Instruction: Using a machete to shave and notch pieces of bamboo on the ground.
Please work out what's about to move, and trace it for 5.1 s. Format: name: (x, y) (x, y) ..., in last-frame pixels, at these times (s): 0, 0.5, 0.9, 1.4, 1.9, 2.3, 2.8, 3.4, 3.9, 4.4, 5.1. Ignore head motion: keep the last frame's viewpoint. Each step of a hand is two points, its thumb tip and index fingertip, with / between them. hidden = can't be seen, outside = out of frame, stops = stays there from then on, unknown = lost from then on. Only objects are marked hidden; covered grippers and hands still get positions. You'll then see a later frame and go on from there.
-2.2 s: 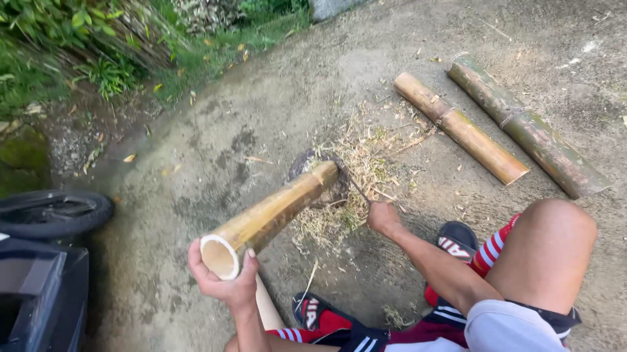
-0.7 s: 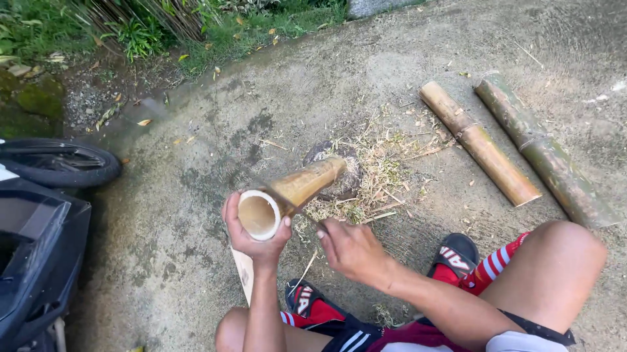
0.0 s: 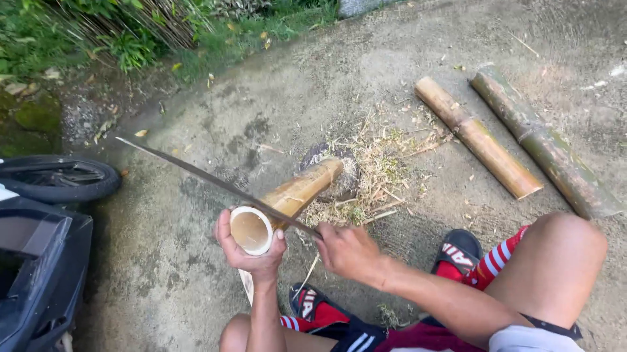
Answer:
machete: (230, 190) (298, 185) (309, 180) (314, 168) (311, 173) (315, 175) (301, 174) (231, 196) (233, 190) (230, 196) (264, 185)
left hand: (281, 229)/(225, 212) (276, 229)/(224, 212) (273, 229)/(222, 210) (271, 228)/(221, 209) (268, 231)/(216, 212) (267, 229)/(216, 213) (260, 229)/(211, 213) (273, 233)/(221, 219) (272, 232)/(222, 217) (269, 232)/(218, 220) (265, 228)/(214, 218)
right hand: (319, 235)/(324, 230) (333, 217)/(334, 219) (338, 210)/(339, 213) (348, 198)/(350, 199) (344, 202)/(347, 199) (352, 204)/(353, 201) (354, 205)/(353, 202) (319, 242)/(322, 235) (323, 227)/(327, 228) (324, 229)/(326, 224) (323, 224)/(326, 226)

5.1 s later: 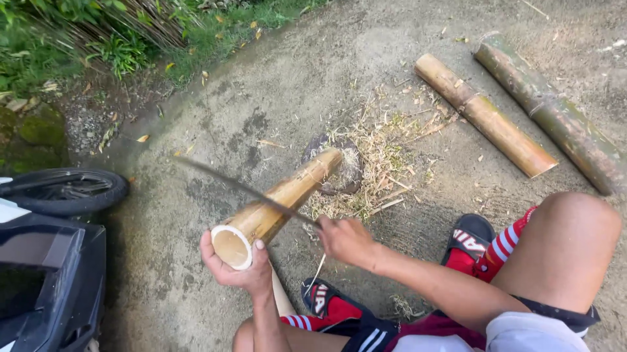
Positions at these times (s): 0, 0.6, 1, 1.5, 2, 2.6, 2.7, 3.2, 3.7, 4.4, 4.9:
machete: (257, 195) (289, 194) (297, 181) (269, 186) (262, 195) (317, 177) (312, 174) (301, 186) (275, 192) (323, 175) (317, 171)
left hand: (257, 241)/(206, 234) (260, 239)/(210, 236) (263, 238)/(213, 236) (255, 242)/(207, 238) (254, 242)/(205, 237) (245, 242)/(198, 237) (244, 244)/(199, 239) (242, 244)/(194, 238) (246, 249)/(197, 239) (243, 248)/(196, 236) (240, 243)/(194, 234)
right hand: (319, 228)/(323, 230) (330, 217)/(334, 217) (334, 219)/(338, 212) (331, 232)/(335, 230) (328, 224)/(333, 224) (346, 203)/(348, 201) (345, 205)/(346, 207) (344, 209)/(344, 209) (335, 218)/(338, 218) (352, 200)/(353, 202) (358, 205)/(350, 197)

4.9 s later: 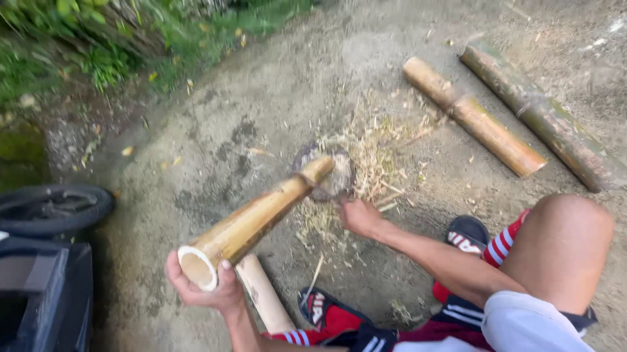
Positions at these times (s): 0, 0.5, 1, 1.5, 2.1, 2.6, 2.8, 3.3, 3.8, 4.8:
shaved yellow bamboo tube: (255, 220) (258, 224) (253, 224) (254, 221) (265, 218) (266, 226) (256, 236) (273, 237) (272, 236) (271, 221)
machete: (306, 180) (284, 189) (295, 184) (277, 194) (290, 181) (241, 221) (252, 219) (218, 242) (247, 226) (266, 210)
left hand: (226, 264)/(178, 256) (227, 263)/(180, 256) (221, 268)/(174, 259) (226, 259)/(176, 254) (243, 257)/(191, 233) (259, 257)/(198, 257) (251, 265)/(185, 265) (272, 270)/(209, 266) (269, 270)/(209, 263) (256, 260)/(201, 253)
right hand: (348, 213)/(341, 205) (327, 219)/(331, 223) (335, 212)/(336, 212) (342, 221)/(335, 211) (340, 228)/(332, 216) (315, 266)/(309, 248) (320, 269)/(313, 252) (311, 274)/(312, 263) (312, 261)/(318, 258) (318, 239)/(319, 235)

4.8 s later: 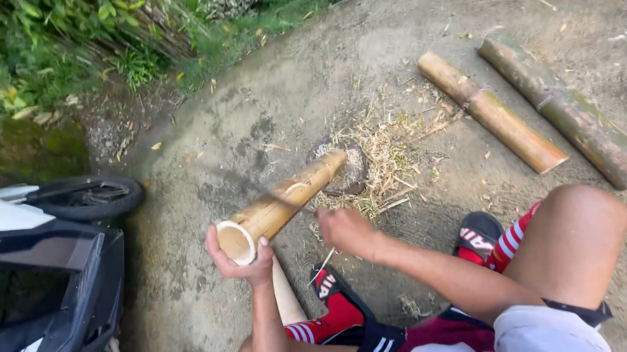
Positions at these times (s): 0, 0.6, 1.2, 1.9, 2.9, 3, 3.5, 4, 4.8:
shaved yellow bamboo tube: (279, 205) (267, 208) (261, 206) (261, 205) (265, 208) (266, 208) (265, 208) (266, 209) (259, 210)
machete: (274, 197) (285, 188) (253, 194) (305, 177) (247, 196) (211, 209) (212, 212) (264, 203) (243, 203)
left hand: (264, 240)/(213, 232) (243, 243)/(193, 233) (234, 245)/(188, 234) (232, 243)/(186, 233) (245, 241)/(200, 236) (247, 243)/(202, 237) (245, 241)/(199, 235) (242, 243)/(199, 235) (231, 245)/(187, 239)
right hand: (324, 225)/(324, 222) (331, 212)/(330, 211) (323, 210)/(325, 211) (341, 198)/(342, 201) (309, 225)/(315, 223) (299, 236)/(304, 230) (303, 235)/(308, 234) (312, 225)/(314, 223) (317, 221)/(319, 225)

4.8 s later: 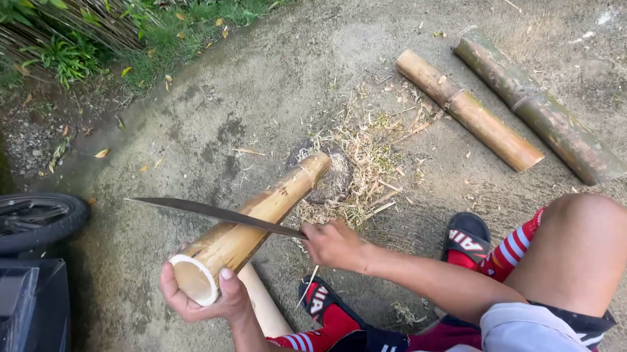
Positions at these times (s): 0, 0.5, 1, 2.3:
shaved yellow bamboo tube: (250, 226) (248, 225) (249, 221) (268, 230)
machete: (227, 215) (280, 193) (306, 171) (239, 213)
left hand: (221, 270)/(165, 266) (218, 274)/(163, 268) (214, 265)/(160, 260) (264, 271)/(199, 257)
right hand: (311, 230)/(313, 234) (323, 213)/(323, 213) (333, 200)/(334, 197) (317, 250)/(322, 245)

